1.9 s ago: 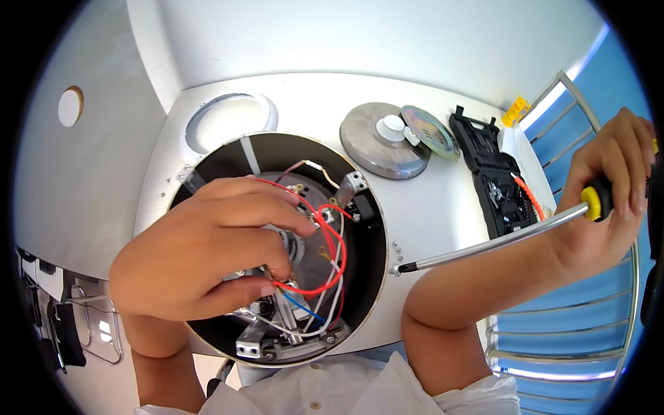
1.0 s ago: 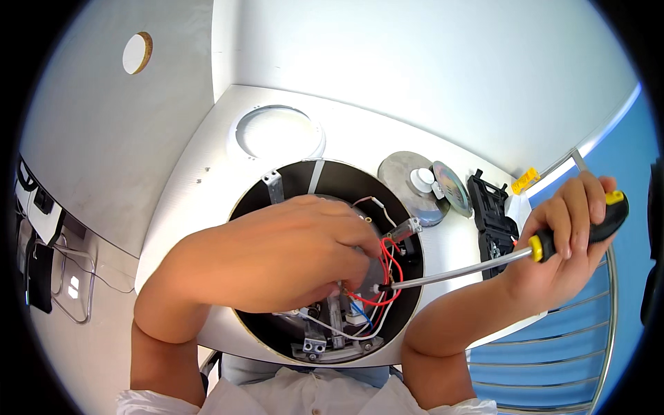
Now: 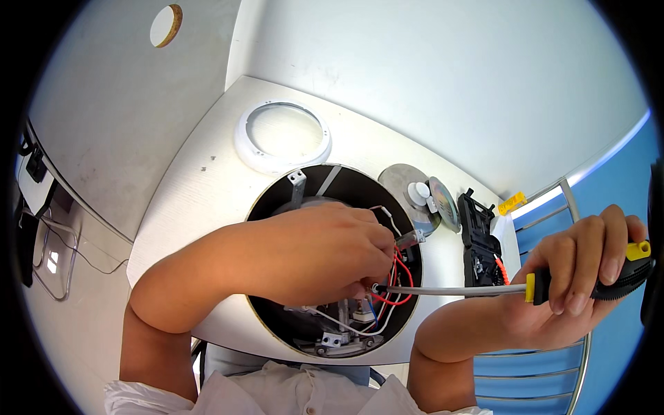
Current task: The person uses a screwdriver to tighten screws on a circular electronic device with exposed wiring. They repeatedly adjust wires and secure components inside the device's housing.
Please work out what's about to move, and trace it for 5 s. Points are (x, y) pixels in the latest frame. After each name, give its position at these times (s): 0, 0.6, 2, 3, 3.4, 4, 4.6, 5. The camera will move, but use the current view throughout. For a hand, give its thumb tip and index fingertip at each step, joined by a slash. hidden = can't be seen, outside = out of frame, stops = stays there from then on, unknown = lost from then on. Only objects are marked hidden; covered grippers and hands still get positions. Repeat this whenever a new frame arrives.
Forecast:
black and yellow screwdriver: (514, 289) (511, 287) (488, 259) (496, 285) (495, 289) (508, 310) (460, 332) (390, 335)
left hand: (351, 296)/(371, 285) (358, 284)/(367, 279) (350, 286)/(358, 275) (354, 290)/(373, 280) (356, 297)/(369, 283) (353, 297)/(367, 286) (367, 292)/(377, 284) (358, 290)/(371, 283)
right hand: (632, 263)/(634, 233) (634, 259)/(631, 229) (567, 240)/(563, 216) (588, 280)/(590, 251) (588, 283)/(589, 253) (598, 307)/(596, 306) (421, 335)/(442, 306) (372, 333)/(385, 303)

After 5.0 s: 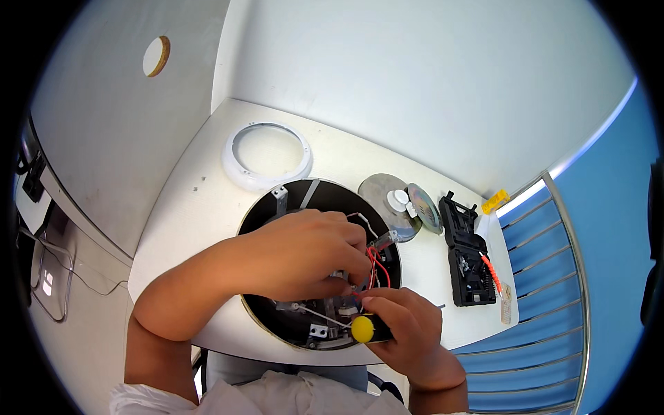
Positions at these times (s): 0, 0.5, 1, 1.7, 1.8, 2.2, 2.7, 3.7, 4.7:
black and yellow screwdriver: (373, 328) (392, 317) (393, 317) (394, 326) (400, 327) (404, 326) (510, 317) (482, 315) (484, 280)
left hand: (341, 289)/(352, 281) (342, 288)/(357, 285) (348, 289)/(355, 285) (342, 290)/(347, 284) (339, 285)/(343, 277) (343, 296)/(353, 287) (347, 280)/(354, 273) (343, 282)/(354, 271) (345, 246)/(354, 240)
right hand: (357, 329)/(364, 297) (366, 309)/(376, 294) (359, 321)/(372, 295) (368, 321)/(377, 300) (370, 321)/(381, 300) (369, 321)/(385, 298) (566, 371)/(581, 333) (570, 352)/(583, 305) (568, 313)/(572, 274)

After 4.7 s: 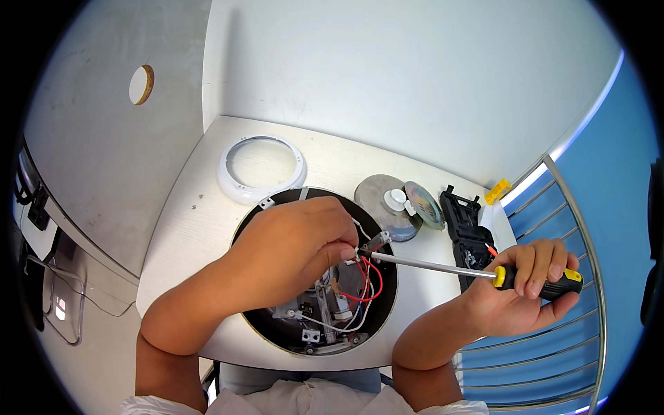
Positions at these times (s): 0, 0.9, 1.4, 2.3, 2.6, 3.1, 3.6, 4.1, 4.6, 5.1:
black and yellow screwdriver: (483, 274) (482, 285) (495, 288) (482, 280) (488, 281) (481, 287) (471, 278) (452, 236) (477, 249) (482, 274)
red wire with ring terminal: (381, 282) (381, 282) (381, 282) (384, 285) (386, 280) (388, 280) (385, 282) (389, 284) (399, 282) (399, 286)
small silver screw: (356, 251) (357, 253) (378, 277) (368, 273) (368, 269) (355, 285) (350, 289) (347, 286) hidden hidden
left hand: (334, 251)/(343, 244) (344, 259)/(347, 249) (315, 302)/(321, 279) (332, 295)/(333, 284) (337, 287)/(339, 277) (340, 286)/(346, 277) (332, 292)/(342, 283) (342, 295)/(353, 284) (353, 278)/(356, 274) (361, 280)/(367, 277)
right hand: (576, 301)/(577, 259) (579, 320)/(581, 274) (593, 305)/(590, 259) (589, 290)/(580, 239) (589, 296)/(584, 252) (588, 292)/(581, 249) (582, 268)/(570, 220) (607, 160)/(540, 81) (610, 215)/(578, 160) (613, 280)/(601, 207)

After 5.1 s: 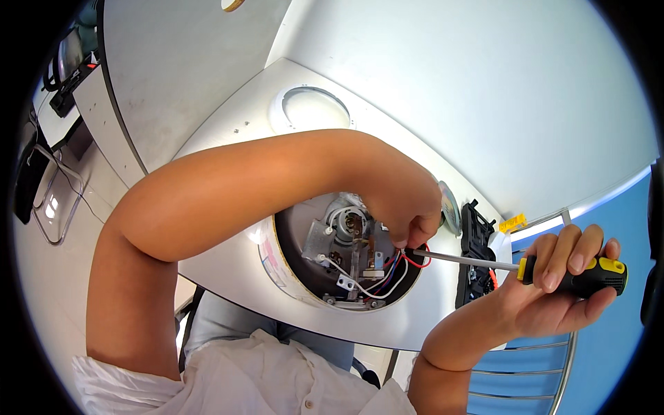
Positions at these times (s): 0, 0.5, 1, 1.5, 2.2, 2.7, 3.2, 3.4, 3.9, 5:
black and yellow screwdriver: (510, 267) (498, 273) (497, 282) (507, 297) (506, 276) (505, 279) (506, 280) (509, 275) (509, 267) (495, 272)
red wire with ring terminal: (427, 261) (423, 262) (424, 261) (420, 259) (416, 257) stops
left hand: (394, 245)/(399, 245) (397, 246)/(399, 245) (386, 246)/(391, 246) (382, 246)/(386, 246) (382, 242)/(386, 243) (383, 240)/(382, 241) (386, 242)/(388, 242) (388, 241)/(391, 238) (392, 240)/(394, 241) (362, 249)/(370, 243)
right hand: (611, 304)/(614, 239) (598, 326)/(608, 255) (589, 354)/(609, 279) (575, 386)/(605, 320) (592, 335)/(604, 277) (588, 336)/(600, 286) (586, 338)/(599, 289) (587, 328)/(598, 283) (580, 314)/(591, 273) (574, 311)/(590, 265)

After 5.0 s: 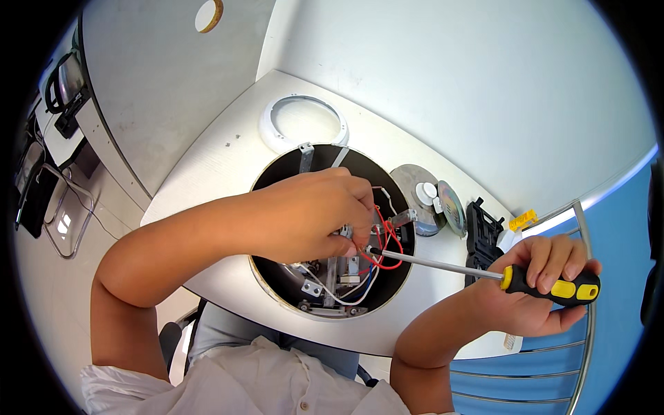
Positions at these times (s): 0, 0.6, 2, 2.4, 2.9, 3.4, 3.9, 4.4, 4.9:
black and yellow screwdriver: (491, 275) (515, 259) (476, 290) (478, 297) (478, 299) (487, 294) (496, 275) (495, 261) (492, 263)
left hand: (343, 255)/(351, 248) (371, 247)/(383, 243) (370, 243)/(378, 246) (365, 246)/(375, 247) (362, 248)/(371, 249) (360, 245)/(368, 242) (358, 247)/(363, 246) (356, 253)/(366, 254) (356, 253)/(362, 257)
right hand: (584, 315)/(601, 260) (614, 294)/(631, 227) (564, 380)/(608, 304) (560, 390)/(607, 317) (556, 393)/(602, 323) (566, 379)/(605, 316) (587, 329)/(605, 272) (617, 303)/(629, 216) (619, 299)/(630, 210)

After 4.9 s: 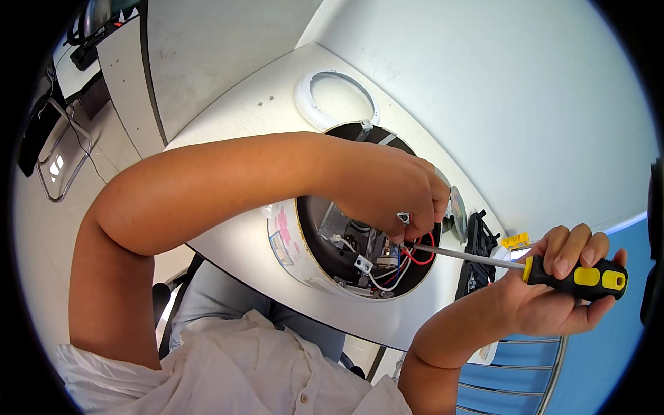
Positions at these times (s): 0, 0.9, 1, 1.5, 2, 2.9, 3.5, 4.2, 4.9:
black and yellow screwdriver: (515, 266) (512, 267) (511, 266) (517, 258) (519, 244) (512, 217) (543, 217) (525, 208) (515, 196)
left hand: (392, 237)/(397, 242) (391, 235)/(389, 237) (391, 233)/(387, 235) (392, 228)/(386, 227) (433, 203)/(432, 203) (479, 225)/(453, 219) (512, 224)/(509, 203) (510, 235)/(488, 219) (496, 217)/(482, 209)
right hand: (608, 311)/(625, 246) (609, 316)/(625, 249) (608, 312)/(623, 252) (619, 302)/(633, 215) (633, 258)/(629, 171) (631, 209)/(609, 155) (626, 177)/(611, 150) (638, 198)/(609, 125) (633, 176)/(600, 105)

